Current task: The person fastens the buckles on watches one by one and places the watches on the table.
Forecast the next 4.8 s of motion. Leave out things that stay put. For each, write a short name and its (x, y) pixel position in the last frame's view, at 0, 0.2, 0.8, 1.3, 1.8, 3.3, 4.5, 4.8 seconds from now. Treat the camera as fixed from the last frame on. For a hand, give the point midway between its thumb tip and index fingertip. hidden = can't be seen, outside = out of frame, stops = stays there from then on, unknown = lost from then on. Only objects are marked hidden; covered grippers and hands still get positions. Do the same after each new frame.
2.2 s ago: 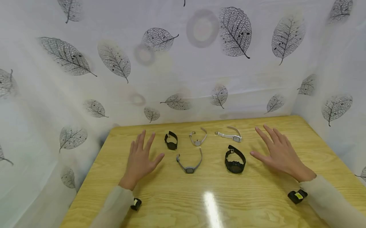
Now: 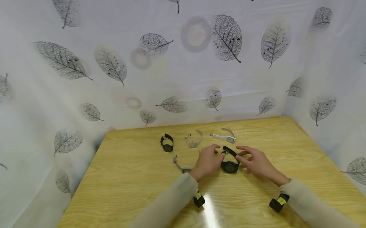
right hand: (236, 153) (235, 153) (235, 156) (236, 151) (237, 143) (233, 146) (232, 149) (230, 149)

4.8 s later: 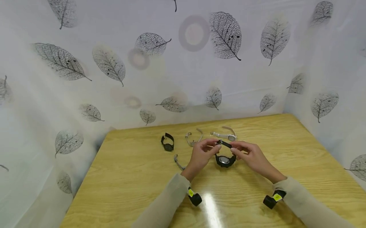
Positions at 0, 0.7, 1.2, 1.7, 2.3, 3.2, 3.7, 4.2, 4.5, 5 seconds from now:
large black sports watch: (225, 157) (223, 158) (223, 158) (222, 159) (221, 160) (220, 159) (219, 160) (219, 159) (219, 157) (218, 156)
right hand: (230, 147) (229, 149) (228, 149) (227, 150) (225, 150) (226, 150) (224, 149) (222, 150) (223, 148) (220, 139)

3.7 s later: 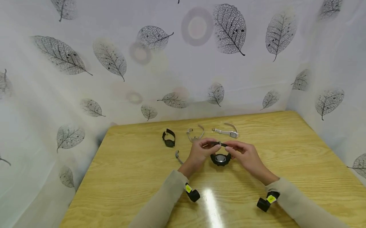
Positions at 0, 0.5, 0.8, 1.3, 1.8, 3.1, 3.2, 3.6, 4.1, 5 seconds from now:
right hand: (225, 146) (224, 146) (225, 145) (222, 136) (214, 141) (224, 135) (224, 135) (223, 136) (223, 134) (229, 132)

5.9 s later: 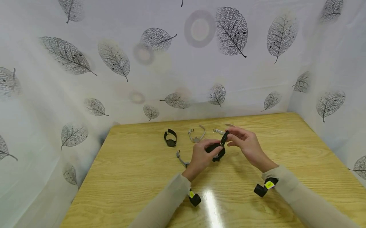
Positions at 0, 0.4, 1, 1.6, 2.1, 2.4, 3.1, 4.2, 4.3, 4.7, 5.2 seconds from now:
left hand: (222, 144) (220, 144) (219, 146) (219, 146) (216, 145) (211, 145) (208, 147) (209, 146) (210, 146) (213, 147) (215, 147)
right hand: (227, 133) (226, 134) (223, 136) (220, 139) (220, 138) (221, 138) (218, 147) stops

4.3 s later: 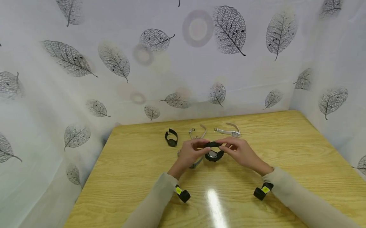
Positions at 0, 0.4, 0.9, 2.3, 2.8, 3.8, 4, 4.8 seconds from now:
large black sports watch: (214, 152) (215, 154) (216, 155) (219, 145) (225, 147) (228, 150) stops
left hand: (210, 145) (214, 146) (215, 146) (213, 142) (220, 143) (225, 147) (225, 147) (222, 144)
right hand: (218, 145) (219, 146) (220, 146) (227, 140) (233, 143) (235, 146) (236, 147) (237, 141)

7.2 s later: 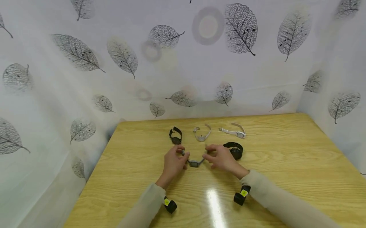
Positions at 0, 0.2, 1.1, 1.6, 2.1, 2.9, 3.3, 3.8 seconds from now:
slim gray digital watch: (195, 162) (195, 162) (195, 163) (195, 162) (195, 160) (197, 155) stops
left hand: (187, 151) (187, 152) (188, 153) (187, 153) (187, 148) (189, 142) (188, 141) (187, 138)
right hand: (204, 153) (203, 153) (202, 152) (202, 149) (202, 147) (205, 140) (205, 138) (206, 138)

